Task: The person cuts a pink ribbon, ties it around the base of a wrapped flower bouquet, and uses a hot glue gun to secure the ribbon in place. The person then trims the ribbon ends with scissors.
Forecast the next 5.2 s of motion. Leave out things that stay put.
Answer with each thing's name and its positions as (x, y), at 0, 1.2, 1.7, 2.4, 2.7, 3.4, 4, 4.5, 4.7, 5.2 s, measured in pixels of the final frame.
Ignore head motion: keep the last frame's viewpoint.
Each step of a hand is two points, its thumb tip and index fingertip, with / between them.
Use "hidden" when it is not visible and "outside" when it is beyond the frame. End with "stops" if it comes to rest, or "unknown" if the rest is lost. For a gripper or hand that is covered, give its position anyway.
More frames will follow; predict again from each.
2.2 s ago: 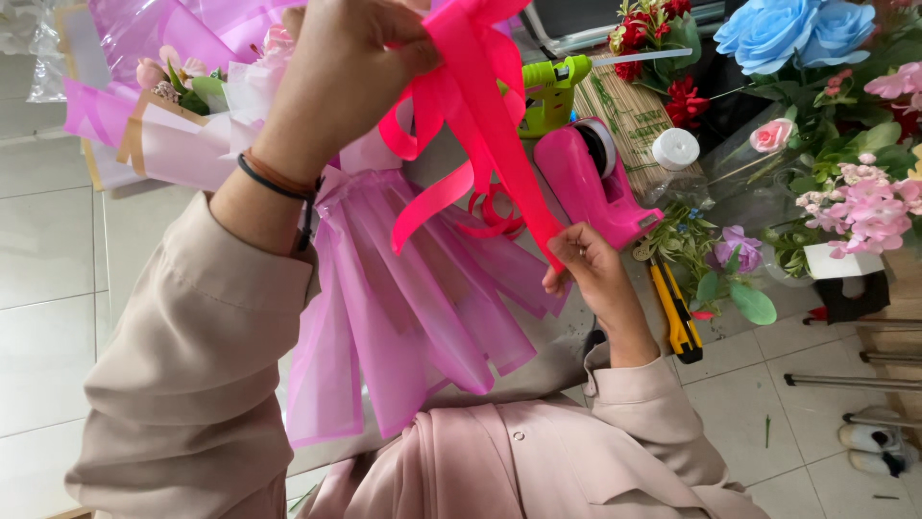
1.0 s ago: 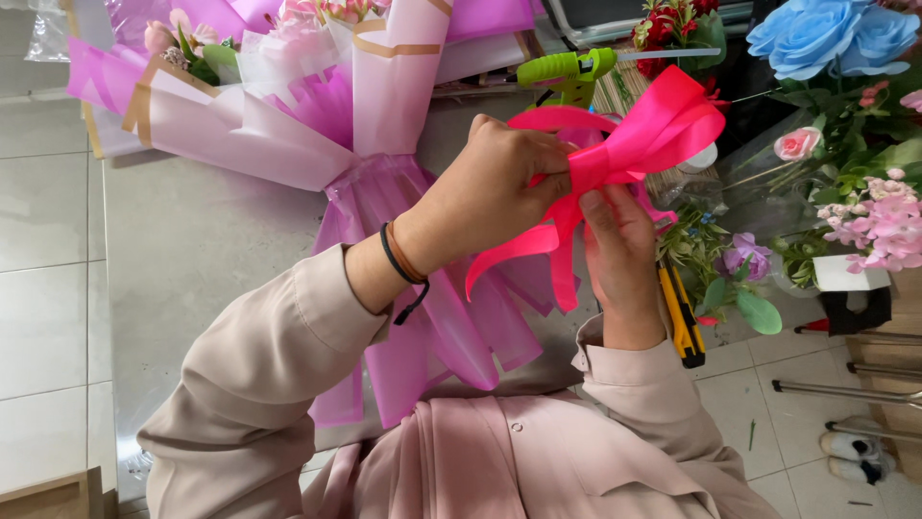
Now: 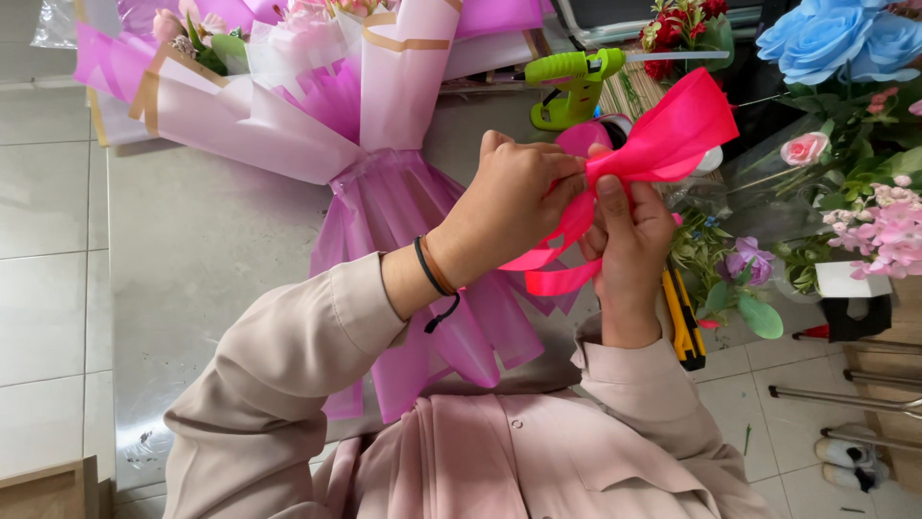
bright pink ribbon bow: (598, 173) (586, 243) (550, 258) (558, 275) (478, 243) (446, 228) (544, 234) (547, 228) (563, 228) (553, 213)
left hand: (582, 180)/(565, 200) (582, 213)/(573, 229) (570, 249)/(550, 276) (560, 301)/(528, 290) (470, 249)/(450, 260) (437, 228)/(429, 268) (528, 223)/(530, 246) (535, 215)/(530, 244) (552, 206)/(546, 236) (536, 179)/(539, 209)
right hand: (607, 172)/(595, 194) (584, 205)/(582, 203) (602, 247)/(598, 238) (609, 253)/(608, 256) (681, 215)/(673, 236) (698, 193)/(690, 184) (584, 243)/(567, 243) unknown

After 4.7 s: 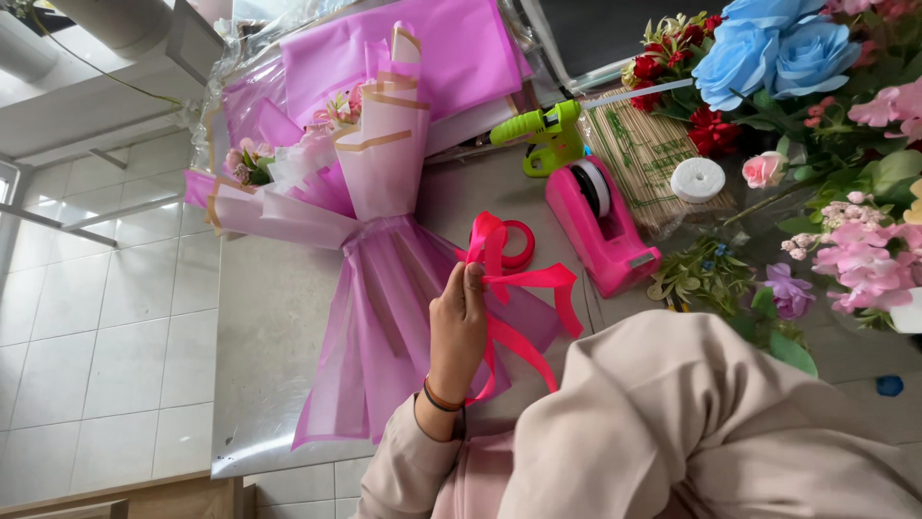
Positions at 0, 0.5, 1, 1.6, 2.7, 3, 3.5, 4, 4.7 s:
bright pink ribbon bow: (493, 281) (471, 271) (526, 274) (501, 285) (508, 275) (502, 288) (507, 296) (510, 281) (496, 280)
left hand: (473, 265)/(483, 289) (444, 245)/(463, 267) (519, 301)/(510, 305) (514, 295)/(509, 286) (509, 277)/(514, 278) (504, 296)/(509, 280) (514, 298)/(519, 283) (522, 278)/(524, 269) (493, 253)/(492, 254)

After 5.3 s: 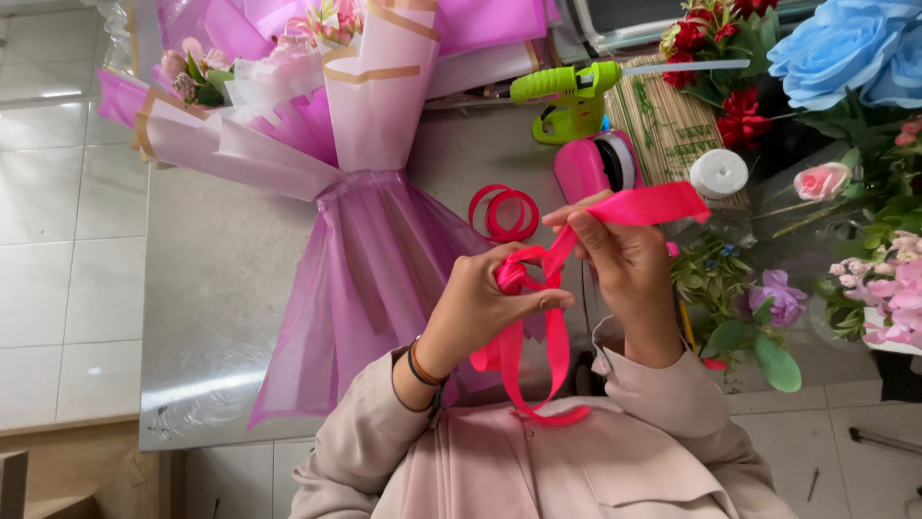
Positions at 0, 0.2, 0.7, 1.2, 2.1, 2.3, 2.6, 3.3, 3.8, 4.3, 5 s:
bright pink ribbon bow: (536, 271) (535, 280) (526, 272) (516, 296) (528, 301) (509, 319) (514, 320) (549, 303) (540, 300) (519, 290) (527, 286)
left hand: (563, 299)/(546, 270) (561, 301)/(545, 292) (546, 287)/(530, 289) (546, 273)/(535, 268) (557, 279)/(560, 232) (568, 276)/(591, 242) (550, 268)/(576, 231) (539, 275)/(533, 268) (530, 257)/(558, 248) (508, 248)/(525, 239) (492, 266)/(518, 256)
right hand: (577, 219)/(552, 224) (587, 210)/(558, 214) (551, 274)/(550, 235) (553, 288)/(547, 289) (610, 249)/(566, 255) (539, 276)/(532, 268) (523, 276)/(532, 280) (541, 286)/(531, 275) (528, 276)/(538, 260) (507, 276)/(531, 236) (525, 283)/(507, 262)

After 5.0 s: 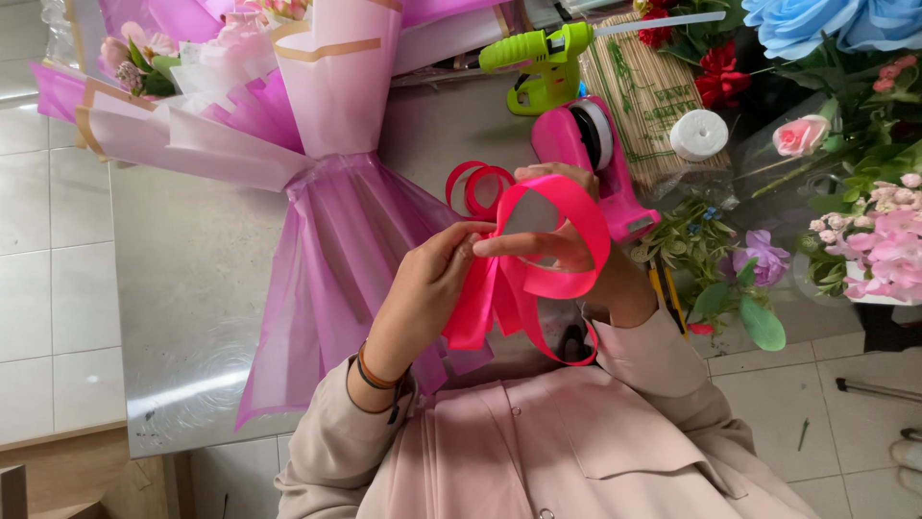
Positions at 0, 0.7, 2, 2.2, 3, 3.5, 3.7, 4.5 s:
bright pink ribbon bow: (507, 262) (521, 280) (532, 227) (531, 227) (529, 223) (537, 239) (540, 249) (505, 243)
left hand: (469, 244)/(496, 232) (502, 250)/(501, 248) (480, 247)/(498, 245) (481, 250)/(498, 242) (494, 241)/(496, 230) (524, 262)/(523, 267) (531, 274)/(529, 287) (511, 255)/(492, 247)
right hand: (505, 260)/(485, 239) (513, 258)/(499, 228) (511, 231)/(523, 233) (503, 232)/(505, 234) (522, 223)/(516, 249) (563, 221)/(561, 234) (569, 219)/(570, 227) (505, 321)/(540, 172)

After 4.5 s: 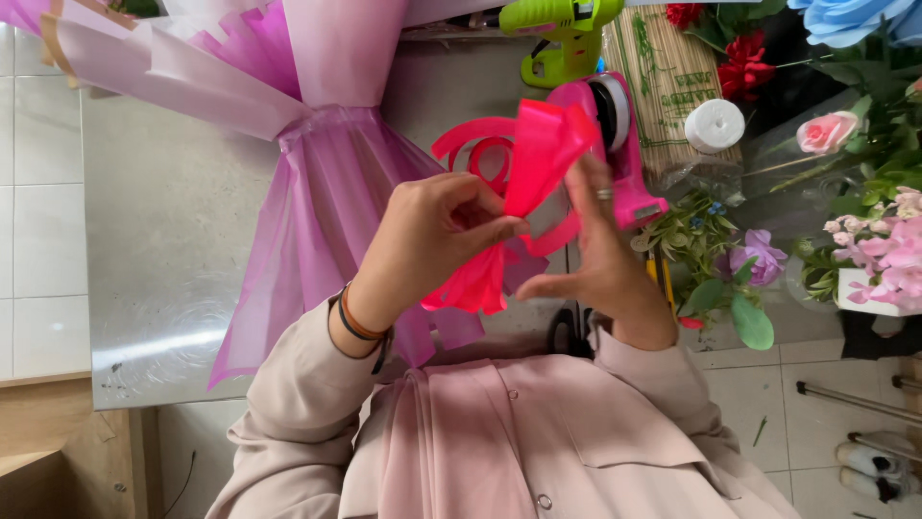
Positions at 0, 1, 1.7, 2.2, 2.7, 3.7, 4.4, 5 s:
bright pink ribbon bow: (513, 216) (537, 242) (554, 236) (558, 249) (545, 223) (547, 205) (531, 210) (491, 197)
left hand: (519, 228)/(499, 218) (546, 245)/(521, 252) (545, 241)/(549, 230) (524, 280)/(525, 274) (539, 231)/(535, 222) (528, 209)/(520, 145) (520, 232)/(522, 163) (491, 218)/(481, 190)
right hand: (504, 298)/(556, 144) (682, 169)/(672, 153) (680, 175)/(618, 130) (672, 162)/(623, 126) (586, 210)/(599, 158) (540, 216)/(559, 170) (532, 204)/(547, 216) (527, 279)/(539, 290)

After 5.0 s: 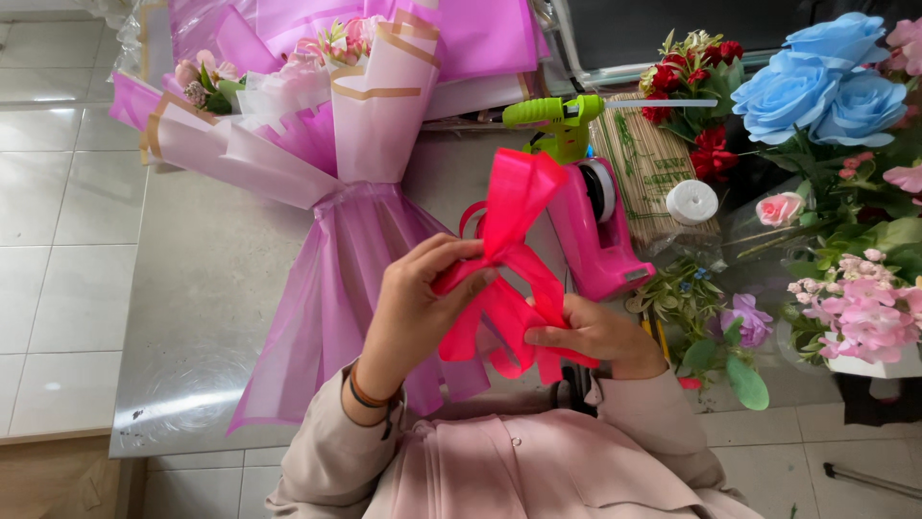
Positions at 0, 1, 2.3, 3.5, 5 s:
bright pink ribbon bow: (497, 259) (462, 277) (482, 296) (436, 300) (447, 307)
left hand: (497, 276)/(489, 253) (460, 287)/(448, 278) (503, 316)/(506, 355) (463, 303)/(482, 302) (479, 314)/(492, 316)
right hand: (530, 336)/(542, 346) (501, 346)/(506, 373) (505, 305)/(513, 278) (588, 275)/(567, 233) (515, 280)/(529, 290)

